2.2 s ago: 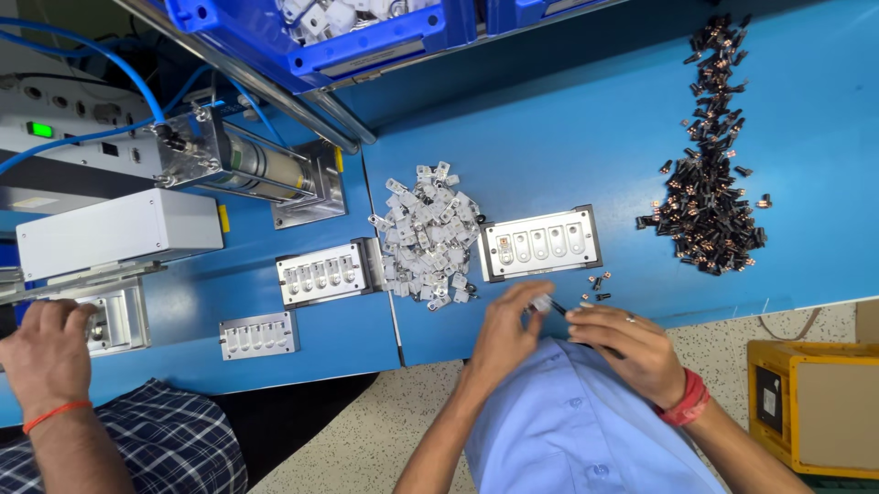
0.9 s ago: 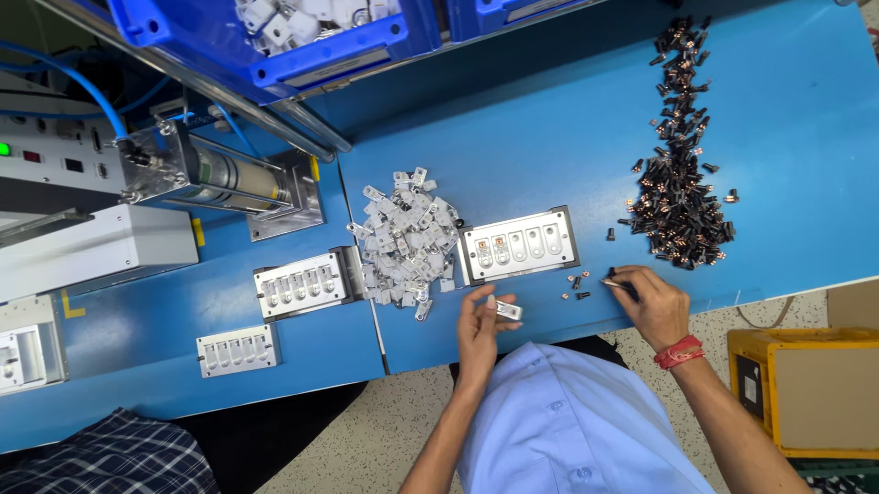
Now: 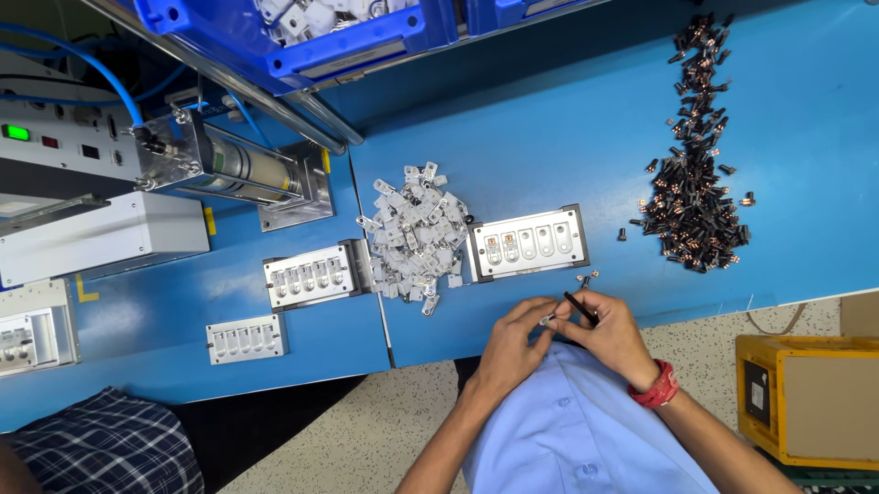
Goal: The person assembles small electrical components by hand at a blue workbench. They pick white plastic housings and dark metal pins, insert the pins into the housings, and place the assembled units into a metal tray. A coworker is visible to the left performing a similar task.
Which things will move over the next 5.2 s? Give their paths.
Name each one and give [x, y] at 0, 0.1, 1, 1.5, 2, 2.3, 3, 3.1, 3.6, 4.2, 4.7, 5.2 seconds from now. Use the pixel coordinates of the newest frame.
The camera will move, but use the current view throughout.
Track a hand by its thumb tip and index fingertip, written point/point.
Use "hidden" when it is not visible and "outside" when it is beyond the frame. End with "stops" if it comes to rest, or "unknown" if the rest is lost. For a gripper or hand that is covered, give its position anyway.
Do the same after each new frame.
black tweezers: [581, 307] [581, 306] [582, 319] [650, 282] [647, 226] [638, 275] [559, 315] [564, 314] [572, 315] [574, 312] [710, 292] [706, 275]
white plastic housing: [548, 320] [546, 320] [546, 308] [529, 246] stops
white plastic housing: hidden hidden hidden hidden [454, 285] [463, 296] [529, 320] [535, 325] [527, 317] [537, 280] [541, 243] [541, 243]
left hand: [550, 327]/[556, 303] [550, 329]/[554, 304] [552, 315]/[561, 287] [535, 253]/[519, 225] [476, 284]/[464, 278] [480, 306]/[472, 296] [537, 338]/[540, 306] [547, 334]/[541, 313] [541, 319]/[536, 300] [540, 290]/[530, 268] [479, 272]/[457, 257] [440, 307]/[426, 303]
right hand: [553, 323]/[560, 320] [550, 326]/[560, 320] [585, 336]/[580, 326] [639, 281]/[640, 271] [629, 222]/[642, 212] [613, 274]/[616, 264] [539, 330]/[542, 313] [545, 329]/[546, 314] [581, 330]/[576, 318] [581, 333]/[581, 323] [695, 289]/[685, 281] [677, 273]/[695, 259]

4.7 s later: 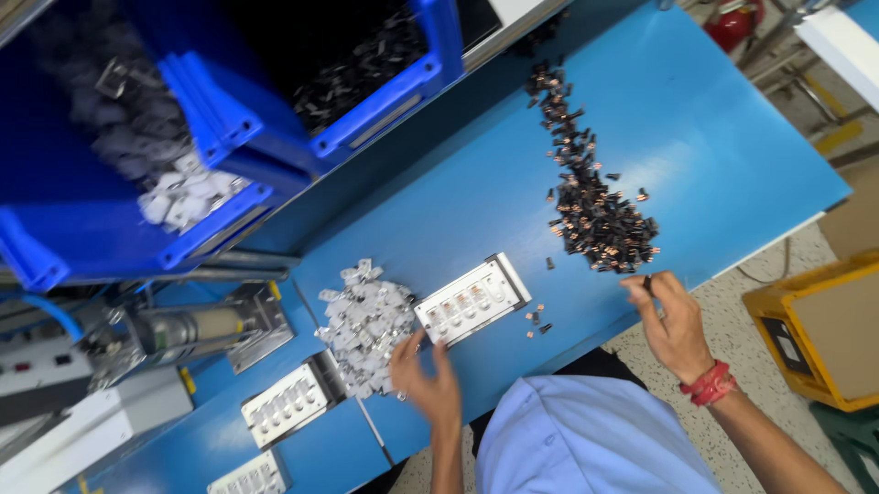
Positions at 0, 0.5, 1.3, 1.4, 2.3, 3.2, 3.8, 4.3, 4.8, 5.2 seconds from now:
black tweezers: [648, 285] [642, 270] [622, 281] [621, 280] [540, 355] [531, 377] [506, 278] [508, 291] [536, 304] [553, 317]
five-slot metal tray: [467, 303] [467, 303] [467, 303] [467, 303] [467, 303] [467, 303] [464, 306] [454, 320] [301, 401] [285, 403]
white plastic housing: [453, 312] [453, 312] [453, 312] [453, 312] [453, 312] [453, 312] [453, 312] [439, 328] [291, 404] [276, 406]
white plastic housing: [467, 303] [467, 303] [467, 303] [467, 303] [467, 303] [467, 303] [467, 303] [456, 318] [308, 395] [289, 396]
white plastic housing: [481, 295] [481, 295] [481, 295] [481, 295] [481, 295] [481, 295] [481, 295] [474, 308] [322, 386] [300, 387]
white plastic housing: hidden [416, 379] [473, 371] [487, 365] [508, 370] [498, 372] [494, 288] [488, 299] [336, 379] [312, 380]
left hand: [441, 340]/[417, 333] [423, 383]/[409, 384] [481, 370]/[472, 370] [494, 366]/[485, 362] [519, 377]/[513, 345] [514, 378]/[509, 349] [471, 322]/[473, 312] [458, 334]/[451, 321] [285, 404]/[293, 388] [291, 416]/[244, 427]
right hand: [634, 288]/[624, 282] [616, 277]/[626, 258] [605, 283]/[615, 272] [601, 288]/[613, 269] [524, 378]/[525, 359] [533, 393]/[523, 383] [483, 296]/[484, 260] [488, 308]/[481, 275] [520, 308]/[514, 288] [537, 326]/[532, 308]

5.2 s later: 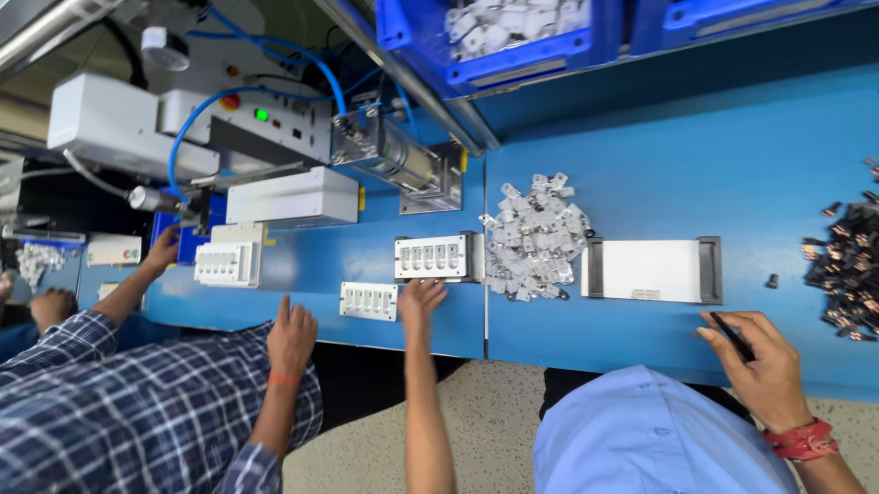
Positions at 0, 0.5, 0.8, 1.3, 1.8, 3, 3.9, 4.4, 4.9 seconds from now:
black tweezers: [732, 336] [760, 354] [743, 372] [777, 289] [706, 333] [839, 346] [672, 376] [663, 359] [672, 369]
five-slot metal tray: [368, 301] [367, 301] [411, 312] [669, 280] [659, 271] [649, 269] stops
white plastic housing: hidden hidden hidden hidden hidden [562, 293] [582, 338] [641, 358] [636, 354]
left hand: [425, 272]/[387, 259] [391, 303]/[393, 256] [439, 335]/[420, 283] [657, 320]/[671, 246] [646, 309]/[660, 237] [581, 310]/[571, 290] [604, 341]/[585, 327] [656, 359]/[665, 339] [657, 363]/[657, 337]
right hand: [706, 334]/[711, 315] [737, 351]/[745, 333] [721, 365]/[725, 352] [782, 300]/[776, 257] [723, 343]/[698, 304] [803, 325]/[828, 316] [644, 375]/[655, 363] [658, 375]/[655, 363] [664, 372]/[661, 356]

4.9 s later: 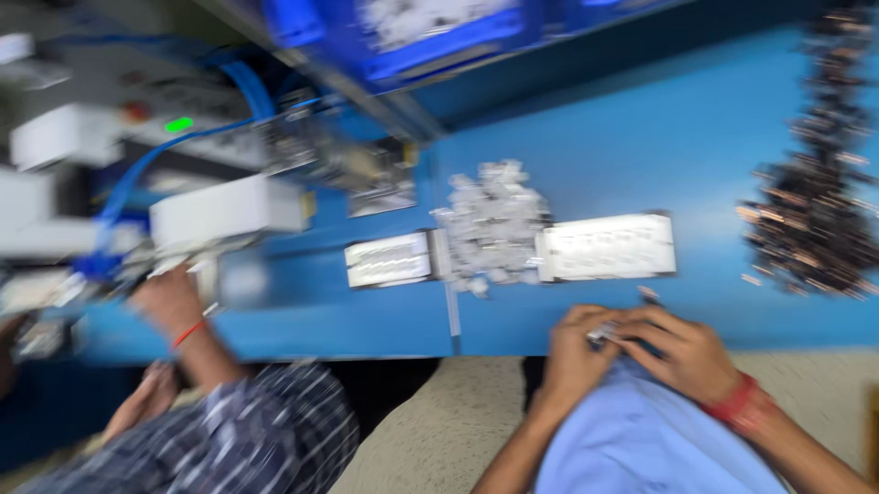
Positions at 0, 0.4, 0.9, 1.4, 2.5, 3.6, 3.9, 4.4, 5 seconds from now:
black tweezers: [635, 343] [633, 309] [629, 303] [667, 321] [797, 299] [643, 327] [656, 328] [637, 321] [627, 343]
white plastic housing: [600, 333] [585, 316] [601, 310] [563, 268] [570, 253] stops
white plastic housing: hidden hidden hidden hidden hidden [555, 280] [590, 306] [595, 334] [586, 322]
left hand: [620, 339]/[618, 313] [610, 323]/[602, 303] [625, 316]/[624, 299] [576, 285]/[561, 262] [463, 267]/[447, 259] [552, 287]/[549, 277] [581, 297]/[595, 289] [617, 370]/[611, 321] [597, 332]/[601, 307]
right hand: [627, 348]/[623, 332] [615, 313]/[604, 299] [623, 308]/[610, 294] [672, 336]/[662, 317] [773, 292]/[793, 275] [620, 335]/[625, 323] [631, 337]/[637, 324] [604, 346]/[620, 338] [628, 359]/[623, 346]

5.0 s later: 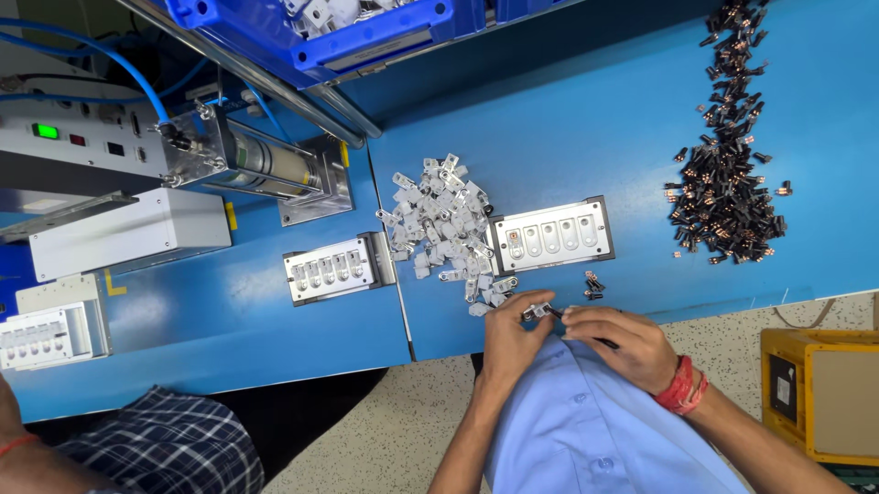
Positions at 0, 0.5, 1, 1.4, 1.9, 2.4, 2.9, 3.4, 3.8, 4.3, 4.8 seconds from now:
black tweezers: [577, 327] [621, 295] [712, 282] [692, 276] [658, 297] [581, 313] [601, 323] [592, 335] [589, 340] [638, 325] [704, 306]
white plastic housing: [537, 310] [533, 240] stops
white plastic housing: hidden hidden [506, 290] [501, 290] [529, 297] [548, 323] [539, 310] [552, 314] [551, 315] [555, 268] [551, 237]
left hand: [547, 318]/[549, 294] [545, 249]/[527, 227] [513, 297]/[502, 277] [510, 296]/[497, 277] [521, 296]/[519, 279] [543, 306]/[556, 285] [551, 311]/[550, 293] [555, 322]/[565, 296] [556, 324]/[566, 299] [561, 280]/[554, 256] [546, 259]/[526, 232]
right hand: [579, 341]/[574, 330] [621, 305]/[622, 290] [694, 276]/[700, 261] [672, 276]/[683, 265] [640, 301]/[637, 291] [561, 332]/[562, 309] [601, 338]/[592, 327] [589, 348]/[590, 336] [587, 355]/[587, 342] [621, 329]/[624, 319] [691, 301]/[690, 290]

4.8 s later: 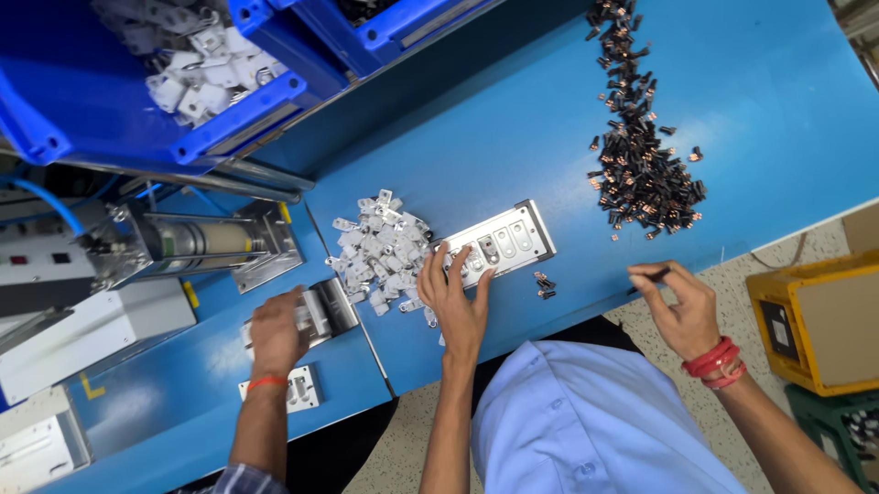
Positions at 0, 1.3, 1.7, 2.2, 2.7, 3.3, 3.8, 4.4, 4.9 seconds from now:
black tweezers: [648, 281] [555, 289] [526, 292] [549, 321] [550, 322] [633, 285] [695, 244] [692, 243] [704, 235]
white plastic housing: hidden [464, 321] [499, 323] [509, 314] [514, 314] [504, 240] stops
white plastic housing: hidden [472, 307] [472, 307] [472, 307] [472, 307] [479, 307] [484, 306] [488, 311] [505, 311]
left hand: [494, 269]/[469, 247] [477, 321]/[460, 309] [508, 325]/[501, 301] [516, 318]/[517, 294] [518, 320]/[524, 297] [518, 242]/[500, 221] [496, 313]/[475, 301] [504, 319]/[485, 302] [520, 305]/[506, 297]
right hand: [635, 279]/[633, 269] [539, 305]/[536, 297] [507, 312]/[511, 305] [551, 336]/[544, 325] [548, 332]/[538, 321] [627, 294]/[628, 282] [667, 245]/[673, 227] [658, 229]/[682, 225] [671, 226]/[682, 219]

